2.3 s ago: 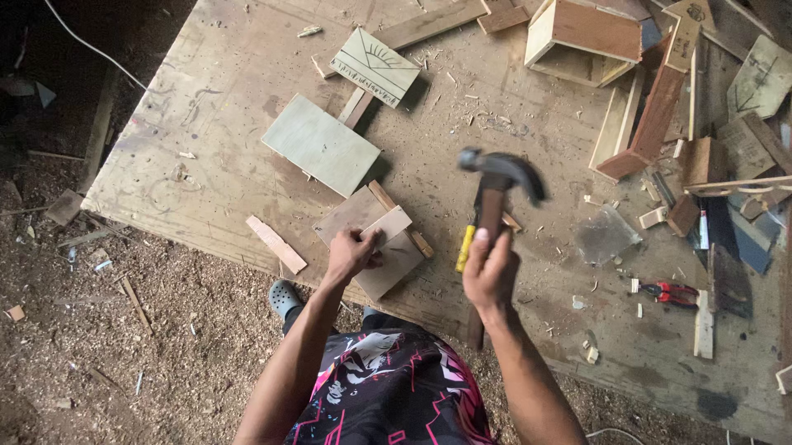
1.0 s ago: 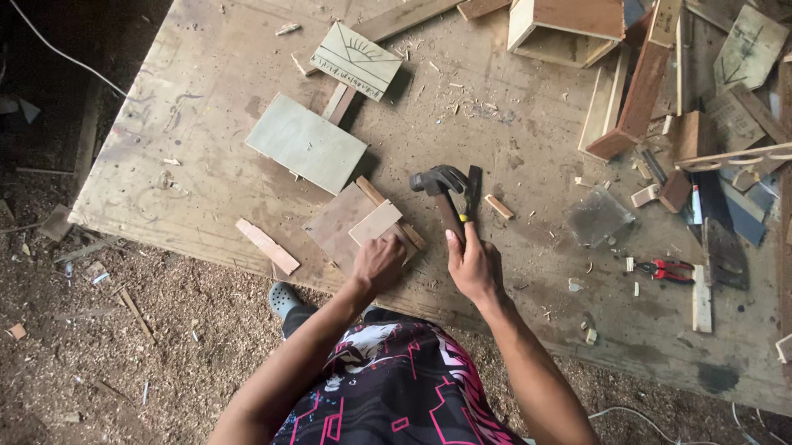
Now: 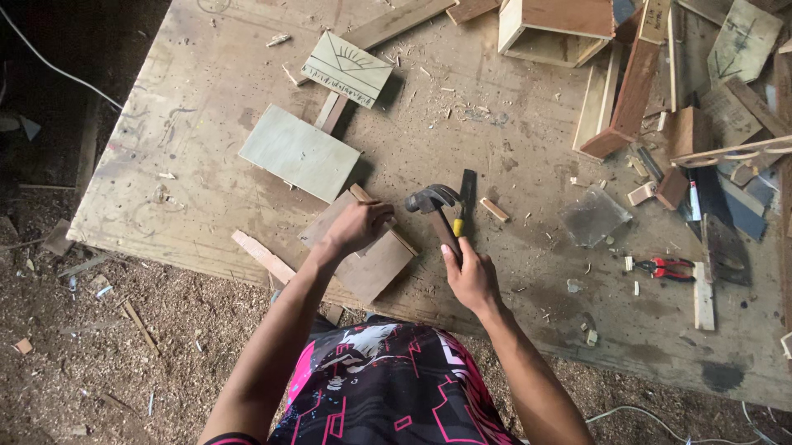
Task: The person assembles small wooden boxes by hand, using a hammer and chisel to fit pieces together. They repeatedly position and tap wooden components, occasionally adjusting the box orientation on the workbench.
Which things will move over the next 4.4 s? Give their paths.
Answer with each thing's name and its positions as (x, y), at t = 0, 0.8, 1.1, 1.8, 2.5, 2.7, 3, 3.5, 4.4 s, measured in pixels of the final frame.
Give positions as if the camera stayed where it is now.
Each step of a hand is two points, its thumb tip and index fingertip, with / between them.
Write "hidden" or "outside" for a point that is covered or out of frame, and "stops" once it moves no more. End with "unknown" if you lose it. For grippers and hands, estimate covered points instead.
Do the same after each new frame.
claw hammer with wooden handle: (444, 230) (437, 232) (429, 240) (432, 245) (402, 251) (417, 236) (403, 250) (459, 236) (392, 239)
left hand: (390, 219)/(391, 213) (391, 221)/(396, 215) (394, 219)/(395, 214) (393, 217)/(392, 212) (369, 238)/(368, 259) (369, 237)/(368, 259) (369, 235)/(371, 257) (366, 233)/(368, 257) (361, 231)/(366, 250)
right hand: (444, 247)/(452, 251) (439, 250)/(446, 253) (434, 252)/(440, 246) (437, 251)/(443, 251) (425, 256)/(436, 251) (444, 247)/(456, 228) (432, 254)/(446, 243) (486, 258)/(511, 240) (431, 251)/(441, 248)

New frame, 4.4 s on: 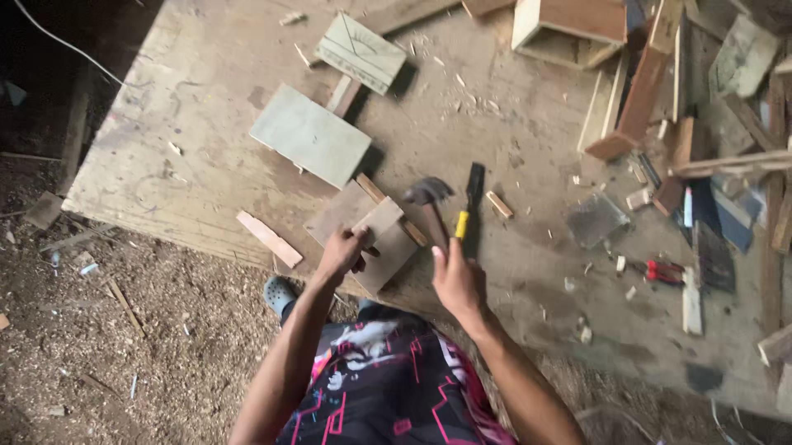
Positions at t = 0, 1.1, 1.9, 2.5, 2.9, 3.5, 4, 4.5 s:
claw hammer with wooden handle: (437, 229) (435, 207) (383, 15) (383, 15) (383, 15) (415, 152) (550, 161) outside
pinkish-brown plywood panel: (363, 237) (363, 234) (379, 182) (382, 164) (385, 164) (376, 136) (438, 127) (438, 127)
wooden strip with small nailed slat: (391, 210) (388, 202) (385, 174) (394, 152) (397, 153) (353, 164) (412, 152) (412, 152)
left hand: (365, 226)/(369, 245) (374, 221)/(363, 203) (390, 165)/(393, 163) (388, 141)/(372, 143) (396, 136)/(381, 130) (370, 55)/(361, 71) (403, 203)/(399, 215) (463, 238)/(449, 239)
right hand: (437, 248)/(446, 245) (423, 238)/(444, 225) (387, 215)/(419, 198) (399, 195)/(400, 196) (409, 164)/(430, 143) (401, 231)/(434, 229) (454, 234)/(457, 246) (533, 210)/(505, 219)

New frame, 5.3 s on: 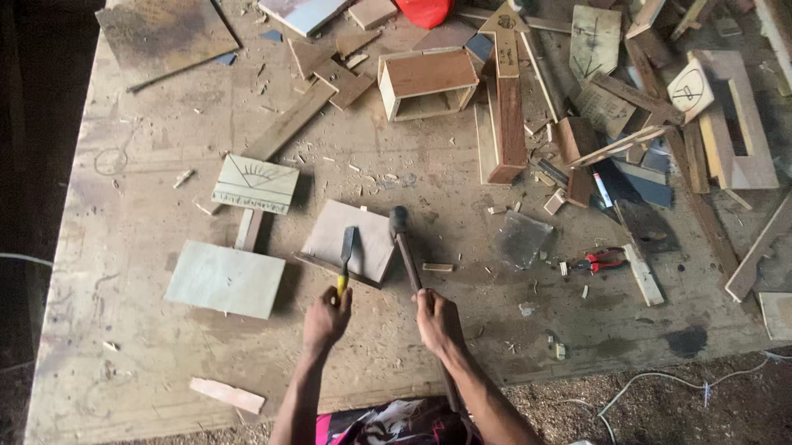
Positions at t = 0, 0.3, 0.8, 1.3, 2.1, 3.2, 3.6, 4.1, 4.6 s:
claw hammer with wooden handle: (412, 272) (324, 267) (305, 300) (316, 302) (373, 308) (311, 299) (327, 299) (361, 318) (351, 325)
yellow-handled chisel: (344, 269) (330, 268) (333, 264) (350, 282) (354, 274) (321, 263) (322, 262) (324, 261) (331, 266)
left hand: (349, 288)/(341, 296) (336, 291)/(326, 299) (336, 292)/(331, 278) (347, 306)/(346, 306) (348, 297)/(344, 309) (318, 285)/(308, 300) (319, 284)/(307, 301) (320, 283)/(308, 298) (327, 285)/(313, 297)
right hand: (420, 289)/(414, 300) (388, 298)/(406, 292) (379, 322)/(394, 309) (393, 299)/(393, 298) (394, 326)/(399, 324) (368, 302)/(370, 302) (377, 314)/(392, 300) (403, 329)/(411, 331) (404, 328)/(411, 330)

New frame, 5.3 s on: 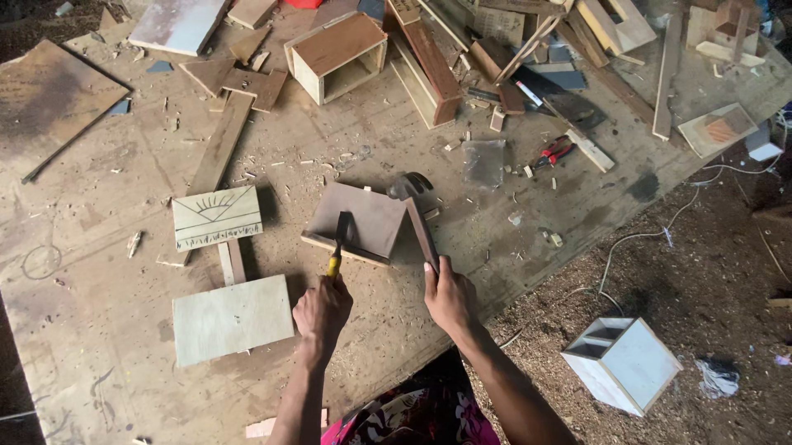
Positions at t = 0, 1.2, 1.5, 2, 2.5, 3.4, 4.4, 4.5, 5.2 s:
claw hammer with wooden handle: (423, 237) (430, 256) (431, 246) (430, 253) (427, 262) (428, 264) (431, 260) (430, 260) (446, 245)
yellow-handled chisel: (338, 250) (355, 243) (358, 253) (359, 254) (361, 248) (372, 241) (429, 211) (433, 211) (458, 234)
left hand: (339, 275)/(330, 291) (344, 273)/(338, 288) (349, 278)/(341, 295) (349, 278)/(338, 291) (347, 277)/(339, 288) (343, 275)/(338, 292) (358, 274)/(355, 287) (358, 274)/(355, 288) (385, 290)/(381, 293)
right hand: (427, 267)/(435, 266) (436, 279)/(444, 279) (436, 274)/(445, 274) (435, 281)/(442, 282) (436, 293)/(443, 295) (443, 290)/(448, 285) (455, 270)/(452, 259) (457, 271)/(451, 263) (467, 258)/(467, 254)

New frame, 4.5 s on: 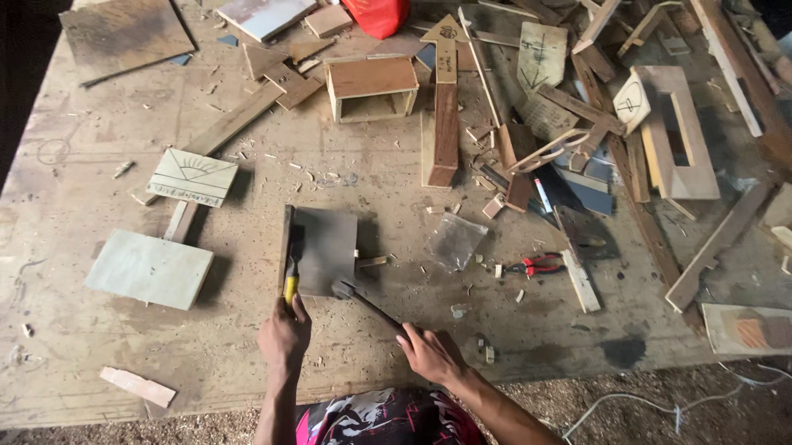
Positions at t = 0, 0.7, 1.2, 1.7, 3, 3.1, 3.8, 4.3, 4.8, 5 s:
claw hammer with wooden handle: (381, 316) (391, 310) (415, 301) (412, 306) (380, 305) stops
yellow-handled chisel: (293, 269) (318, 304) (317, 292) (201, 286) stops
pinkish-brown plywood panel: (324, 251) (324, 251) (324, 251) (318, 248) (300, 270) (304, 272) (290, 269) (284, 261) (287, 256) (288, 254)
wooden strip with small nailed slat: (287, 250) (287, 250) (287, 250) (280, 241) (320, 266) (320, 269) (304, 266) (297, 259) (291, 252) (287, 250)
left hand: (295, 295)/(290, 306) (315, 322)/(312, 323) (291, 290)/(292, 303) (295, 279)/(301, 279) (312, 328)/(315, 313) (306, 315)/(298, 310) (269, 287)/(279, 298) (262, 283)/(275, 291) (259, 286)/(275, 286) (261, 285)/(276, 283)
right hand: (399, 340)/(400, 329) (406, 332)/(411, 329) (415, 321)/(433, 308) (414, 325)/(427, 323) (331, 313)/(355, 324) (322, 313)/(345, 321) (336, 306)/(339, 316) (336, 292)/(335, 305) (336, 279)/(334, 293) (335, 276)/(333, 293)

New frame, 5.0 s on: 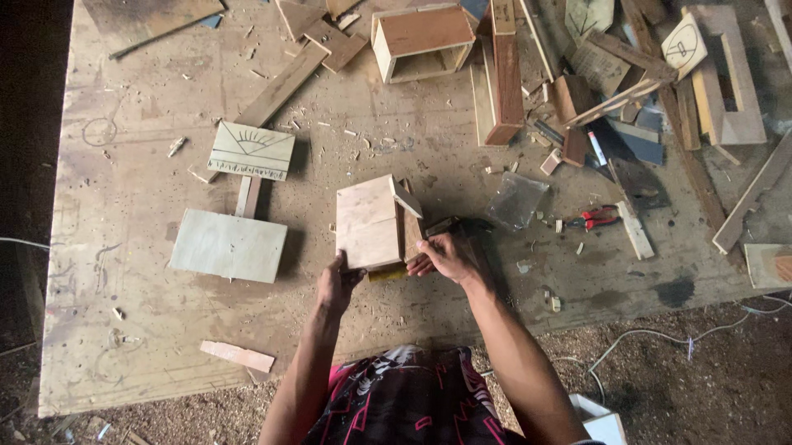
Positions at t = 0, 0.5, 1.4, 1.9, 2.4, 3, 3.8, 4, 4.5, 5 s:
claw hammer with wooden handle: (483, 262) (483, 262) (483, 262) (483, 262) (483, 262) (483, 262) (477, 265) (468, 248) (445, 224) (425, 206)
pinkish-brown plywood panel: (368, 222) (360, 219) (354, 217) (349, 192) (357, 179) stops
wooden strip with small nailed slat: (411, 222) (399, 220) (419, 192) (418, 206) (424, 234) (398, 240) (385, 216) (388, 219) (382, 206) (389, 206)
left hand: (339, 255)/(350, 251) (335, 254)/(351, 253) (358, 254)/(363, 251) (335, 223)/(348, 226) (346, 246)/(344, 247) (368, 260)/(373, 262) (347, 222)/(339, 214) (357, 226)/(355, 208) (354, 234)/(350, 206) (362, 233)/(354, 211)
right hand: (420, 242)/(417, 258) (411, 237)/(404, 255) (403, 234)/(384, 233) (415, 249)/(402, 256) (423, 272)/(412, 281) (459, 273)/(463, 272) (465, 280)/(474, 282) (458, 271)/(469, 275) (444, 251)/(456, 249) (435, 239)/(443, 233)

